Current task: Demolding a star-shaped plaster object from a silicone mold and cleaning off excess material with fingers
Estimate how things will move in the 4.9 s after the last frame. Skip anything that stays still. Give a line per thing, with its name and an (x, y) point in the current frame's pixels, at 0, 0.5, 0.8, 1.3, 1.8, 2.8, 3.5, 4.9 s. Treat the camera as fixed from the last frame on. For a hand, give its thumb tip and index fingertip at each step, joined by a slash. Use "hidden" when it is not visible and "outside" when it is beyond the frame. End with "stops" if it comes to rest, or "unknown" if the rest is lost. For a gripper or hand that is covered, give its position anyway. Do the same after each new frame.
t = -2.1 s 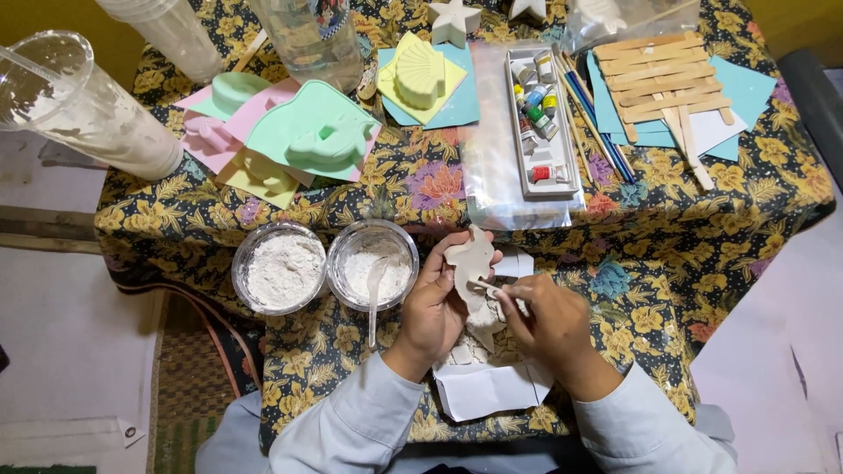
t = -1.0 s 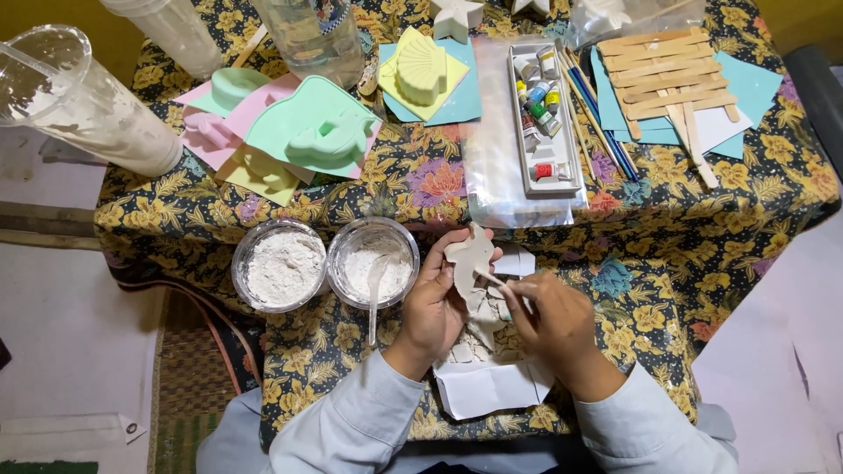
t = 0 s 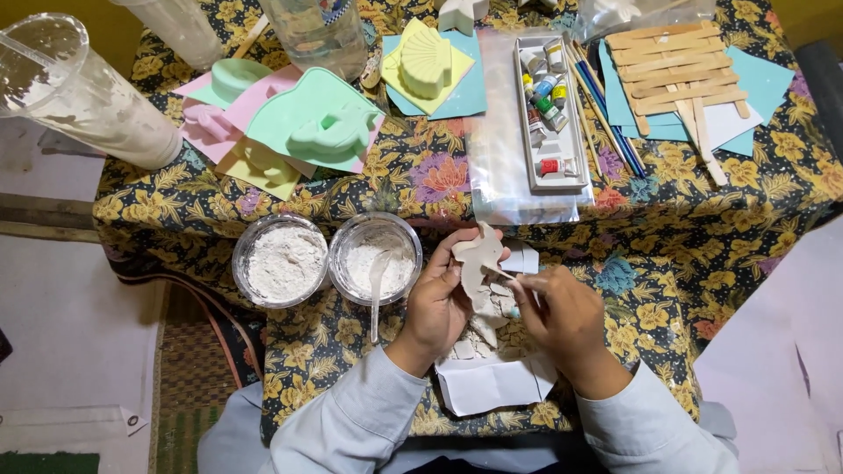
white plaster dolphin figure: (476, 261) (476, 263) (477, 265) (484, 272) (486, 273) (490, 271) (493, 266) (487, 264)
left hand: (455, 259)/(473, 228) (457, 261)/(474, 231) (457, 265)/(475, 233) (463, 270)/(484, 240) (468, 270)/(488, 238) (467, 267)/(486, 240) (474, 269)/(490, 235) (463, 259)/(482, 226)

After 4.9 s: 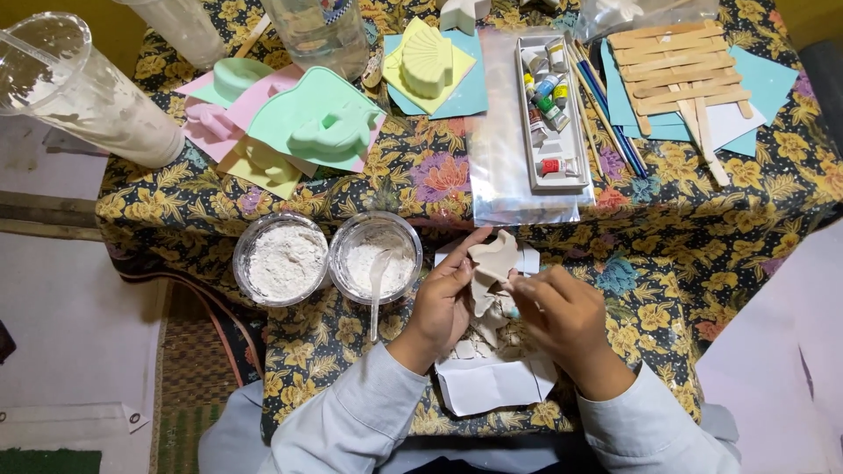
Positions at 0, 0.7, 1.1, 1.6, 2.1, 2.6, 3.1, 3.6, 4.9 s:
white plaster dolphin figure: (490, 263) (490, 265) (491, 268) (488, 266) (487, 266) (487, 264) (483, 264) (486, 258) (480, 248)
small thin scraping stick: (498, 276) (481, 299) (482, 301) (476, 306) (475, 306) (478, 298) (502, 298) (566, 259) (498, 256)
left hand: (466, 258)/(485, 225) (468, 257)/(484, 226) (470, 257)/(488, 227) (468, 254)/(487, 229) (467, 254)/(486, 229) (465, 252)/(485, 227) (463, 252)/(486, 224) (483, 274)/(487, 215) (467, 257)/(474, 214)
right hand: (516, 282)/(515, 288) (506, 295)/(501, 303) (507, 297)/(503, 303) (500, 303)/(500, 309) (500, 303)/(496, 309) (501, 295)/(499, 300) (517, 303)/(516, 296) (580, 255)/(569, 253) (522, 257)/(511, 256)

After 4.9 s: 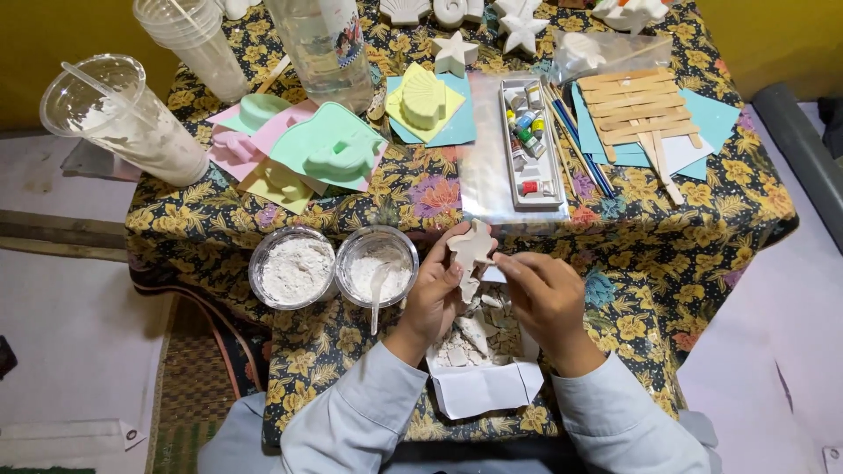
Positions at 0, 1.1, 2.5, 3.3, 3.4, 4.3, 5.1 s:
small thin scraping stick: (486, 261) (478, 273) (475, 274) (476, 275) (471, 281) (472, 283) (496, 283)
right hand: (507, 262)/(498, 260) (495, 274)/(486, 271) (496, 272)/(488, 279) (498, 276)/(489, 281) (489, 284)/(481, 290) (488, 283)/(487, 287) (513, 270)/(500, 273)

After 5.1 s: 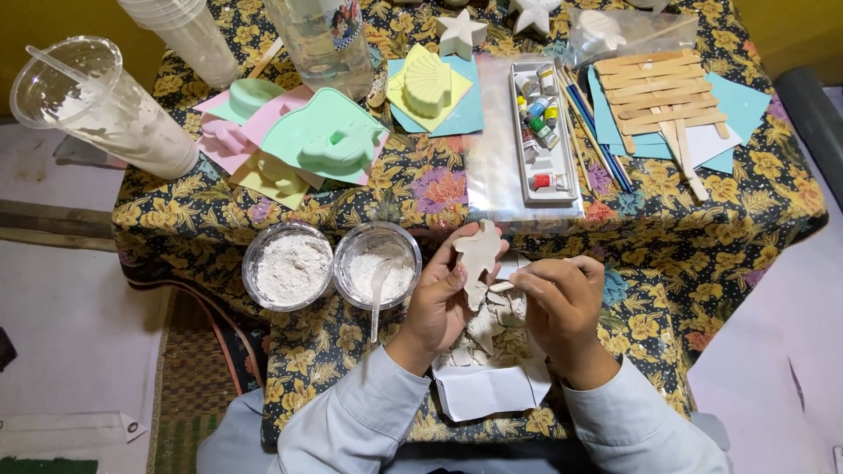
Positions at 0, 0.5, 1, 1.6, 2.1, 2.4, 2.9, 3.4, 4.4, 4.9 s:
small thin scraping stick: (503, 286) (478, 295) (482, 290) (484, 290) (478, 300) (480, 293) (497, 276) (488, 282) (501, 270) (484, 290)
right hand: (522, 272)/(508, 275) (491, 296)/(485, 297) (495, 294)/(495, 297) (499, 290)/(500, 295) (493, 303)/(494, 307) (497, 290)/(496, 296) (509, 276)/(511, 285) (504, 288)/(504, 290) (511, 272)/(514, 279) (500, 288)/(500, 297)

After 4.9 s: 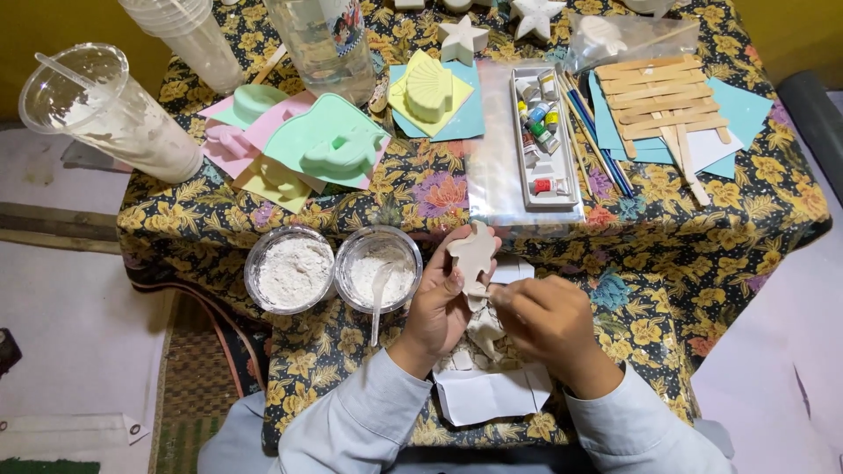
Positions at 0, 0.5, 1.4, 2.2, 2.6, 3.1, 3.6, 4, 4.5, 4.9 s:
small thin scraping stick: (482, 294) (473, 311) (510, 269) (504, 279) (514, 267) (502, 279) (484, 290) (490, 287) (477, 299) (484, 297)
left hand: (458, 265)/(465, 226) (453, 263)/(462, 225) (470, 276)/(481, 236) (470, 275)/(481, 234) (470, 278)/(482, 235) (464, 273)/(475, 231) (461, 272)/(470, 229) (462, 274)/(474, 230) (458, 272)/(467, 230) (455, 273)/(466, 228)
right hand: (498, 292)/(497, 301) (485, 306)/(489, 317) (522, 273)/(522, 276) (514, 284)/(516, 288) (525, 269)/(528, 276) (511, 282)/(513, 286) (494, 295)/(496, 300) (502, 288)/(503, 293) (491, 302)/(491, 306) (498, 298)/(501, 305)

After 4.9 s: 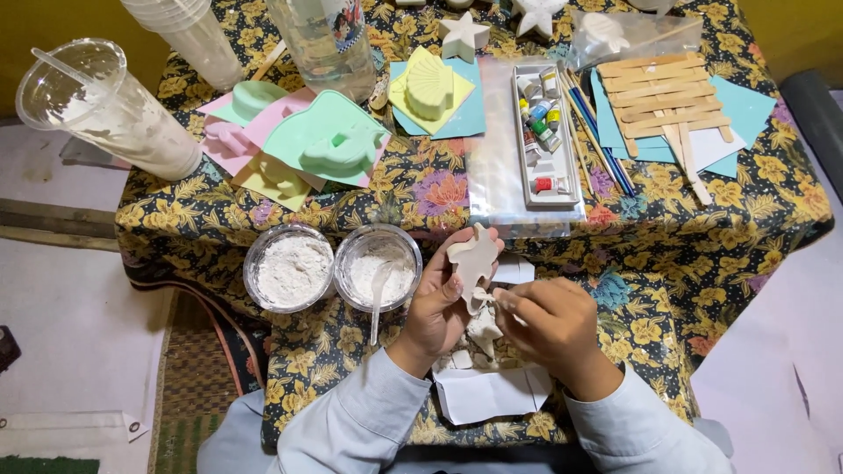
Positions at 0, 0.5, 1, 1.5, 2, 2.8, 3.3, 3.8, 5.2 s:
white plaster dolphin figure: (473, 261) (473, 262) (471, 262) (474, 262) (471, 262) (476, 261) (490, 265) (495, 273) (487, 270)
small thin scraping stick: (485, 296) (478, 300) (472, 315) (474, 318) (470, 324) (502, 303) (543, 279) (563, 291) (506, 268)
left hand: (457, 272)/(468, 227) (456, 271)/(468, 229) (454, 272)/(465, 228) (456, 270)/(467, 227) (455, 270)/(465, 226) (456, 272)/(466, 226) (496, 299)/(478, 234) (482, 288)/(494, 237) (501, 291)/(487, 242)
right hand: (500, 298)/(502, 305) (497, 305)/(498, 310) (486, 314)/(490, 323) (486, 316)/(494, 326) (483, 319)/(489, 328) (515, 300)/(514, 309) (548, 284)/(542, 276) (564, 299)/(534, 271) (525, 270)/(512, 261)

